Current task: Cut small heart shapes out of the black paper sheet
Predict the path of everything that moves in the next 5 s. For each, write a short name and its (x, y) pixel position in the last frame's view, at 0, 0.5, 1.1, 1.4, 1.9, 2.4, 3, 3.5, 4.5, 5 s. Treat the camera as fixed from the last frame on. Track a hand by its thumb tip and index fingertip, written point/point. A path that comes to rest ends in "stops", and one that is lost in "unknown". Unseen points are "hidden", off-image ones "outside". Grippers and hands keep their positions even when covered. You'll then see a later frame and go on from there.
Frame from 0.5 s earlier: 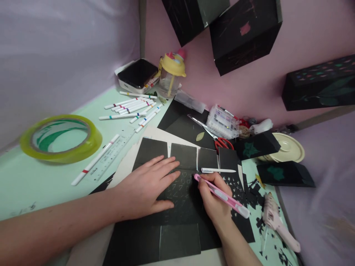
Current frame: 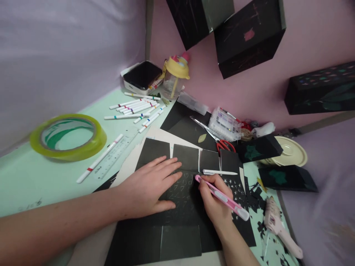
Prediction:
pink craft knife: (221, 197) (217, 203) (218, 204) (219, 204) (220, 201) (219, 201) (220, 204) (227, 203) (220, 199) (219, 200)
right hand: (202, 180)/(200, 183) (200, 182)/(198, 184) (201, 183)/(199, 188) (202, 183)/(199, 189) (202, 182)/(199, 185) (200, 181)/(199, 186) (202, 184)/(199, 189) (209, 182)/(207, 187) (201, 184)/(200, 186) (200, 184)/(200, 187)

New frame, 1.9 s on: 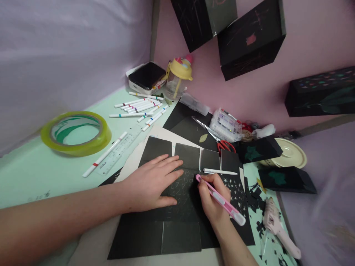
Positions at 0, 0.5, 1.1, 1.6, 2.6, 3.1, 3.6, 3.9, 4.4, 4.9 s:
pink craft knife: (220, 199) (219, 198) (220, 201) (227, 200) (220, 196) (220, 198) (219, 200) stops
right hand: (203, 180)/(200, 183) (201, 179)/(200, 183) (203, 181)/(200, 187) (209, 180)/(208, 184) (202, 182)/(201, 184) (201, 182)/(201, 184) (200, 183)/(199, 186) (200, 184)/(199, 188) (200, 184)/(200, 189) (199, 184)/(199, 187)

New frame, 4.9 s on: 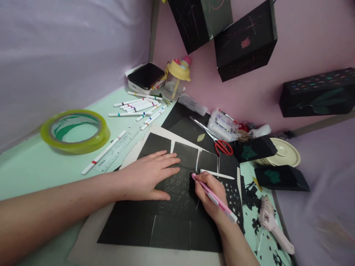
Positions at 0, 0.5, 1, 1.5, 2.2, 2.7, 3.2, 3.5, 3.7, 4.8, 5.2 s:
pink craft knife: (214, 197) (216, 198) (216, 197) (222, 200) (215, 198) (212, 195) (210, 201) (209, 199) (210, 199) (225, 189) (221, 187)
right hand: (196, 181)/(195, 184) (197, 182)/(197, 186) (198, 182)/(198, 184) (202, 178)/(202, 180) (197, 177)/(197, 181) (194, 177)/(194, 180) (195, 180)/(193, 183) (194, 179)/(193, 182) (193, 179)/(193, 183) (205, 178)/(204, 175) (204, 180)/(201, 182)

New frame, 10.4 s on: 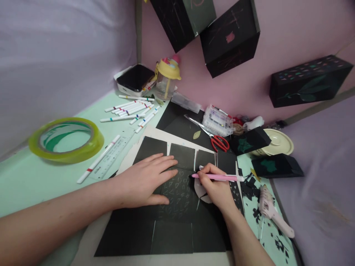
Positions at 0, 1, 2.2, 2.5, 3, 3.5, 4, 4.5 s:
pink craft knife: (217, 177) (215, 183) (211, 199) (213, 200) (216, 196) (215, 195) (216, 195) (214, 202)
right hand: (200, 173)/(202, 180) (195, 175)/(196, 180) (195, 179)/(195, 188) (195, 180)/(197, 190) (197, 178)/(197, 186) (196, 177)/(197, 186) (196, 178)/(197, 187) (195, 184)/(194, 189)

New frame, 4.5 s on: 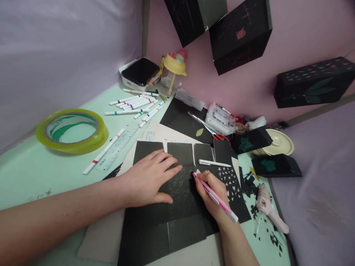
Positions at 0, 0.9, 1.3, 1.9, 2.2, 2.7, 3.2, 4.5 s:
pink craft knife: (215, 197) (216, 197) (215, 195) (215, 194) (215, 195) (221, 191) (220, 191) (218, 190)

